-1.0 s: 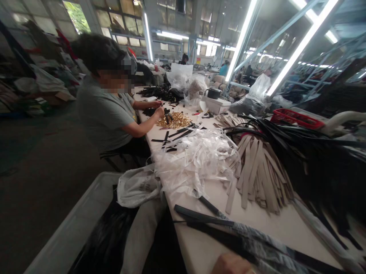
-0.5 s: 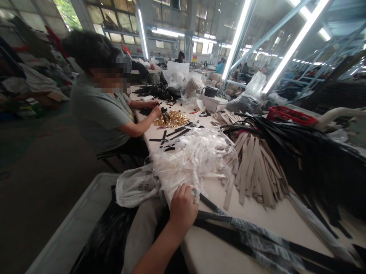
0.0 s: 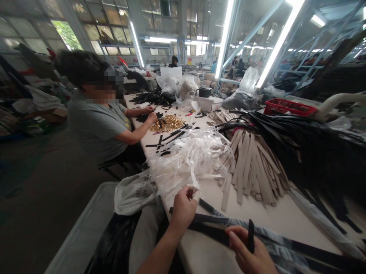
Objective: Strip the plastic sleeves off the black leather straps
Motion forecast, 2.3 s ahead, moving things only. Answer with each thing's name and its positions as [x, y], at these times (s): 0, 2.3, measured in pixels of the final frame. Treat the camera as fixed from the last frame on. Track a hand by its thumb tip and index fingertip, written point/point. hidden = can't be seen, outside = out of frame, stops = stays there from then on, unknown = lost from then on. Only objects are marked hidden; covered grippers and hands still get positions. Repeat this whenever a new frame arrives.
black leather strap: [251, 237] [260, 270]
clear plastic sleeve: [193, 178] [228, 230]
left hand: [199, 193]/[198, 193] [225, 241]/[224, 250]
right hand: [226, 232]/[226, 235] [236, 261]/[232, 259]

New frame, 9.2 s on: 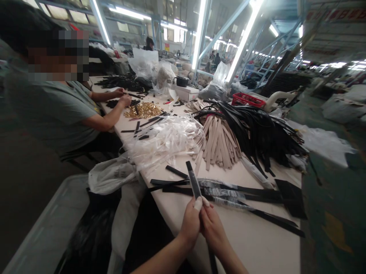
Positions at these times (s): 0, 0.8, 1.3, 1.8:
black leather strap: [204, 221] [213, 232] [227, 209] [217, 187]
clear plastic sleeve: [195, 186] [213, 242] [207, 242] [213, 183]
left hand: [202, 197]/[206, 204] [215, 198]/[219, 211] [229, 218]/[231, 230] [194, 187]/[199, 179]
right hand: [199, 205]/[195, 212] [210, 169]/[208, 176] [273, 161]/[266, 165] [298, 188]/[308, 186]

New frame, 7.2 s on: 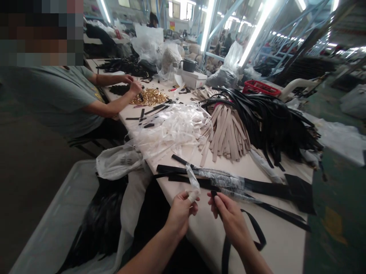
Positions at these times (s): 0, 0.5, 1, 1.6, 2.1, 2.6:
black leather strap: [252, 225] [255, 224] [256, 223] [256, 222] [253, 222] [247, 217]
clear plastic sleeve: [193, 181] [201, 181] [205, 184] [211, 181] [206, 174] [206, 184]
left hand: [199, 191]/[198, 198] [207, 188]/[208, 195] [211, 196]/[210, 209] [210, 198]/[211, 213] [204, 193]/[206, 202] [210, 195]/[218, 201]
right hand: [214, 196]/[208, 196] [212, 200]/[207, 208] [211, 204]/[215, 194] [209, 208]/[214, 189] [214, 214]/[215, 207] [214, 214]/[210, 214]

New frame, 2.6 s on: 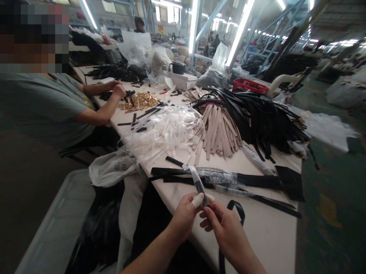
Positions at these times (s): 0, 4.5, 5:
black leather strap: [236, 210] [209, 218] [218, 224]
clear plastic sleeve: [197, 183] [195, 182] [206, 193]
left hand: [201, 192]/[209, 198] [211, 216]/[219, 223] [214, 211]/[222, 214]

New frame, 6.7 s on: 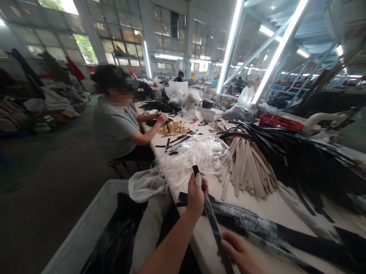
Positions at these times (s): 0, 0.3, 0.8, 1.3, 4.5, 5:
black leather strap: [214, 225] [218, 249] [227, 207] [231, 201] [246, 215] hidden
clear plastic sleeve: [213, 221] [219, 254] [230, 272] [225, 255] [246, 213] hidden
left hand: [200, 174]/[204, 177] [220, 189]/[225, 191] [231, 210]/[236, 216] [232, 206]/[235, 209] [197, 214]/[199, 205] [168, 187]/[167, 187]
right hand: [221, 233]/[220, 237] [219, 185]/[215, 183] [263, 151]/[257, 151] [317, 199]/[306, 193] unknown

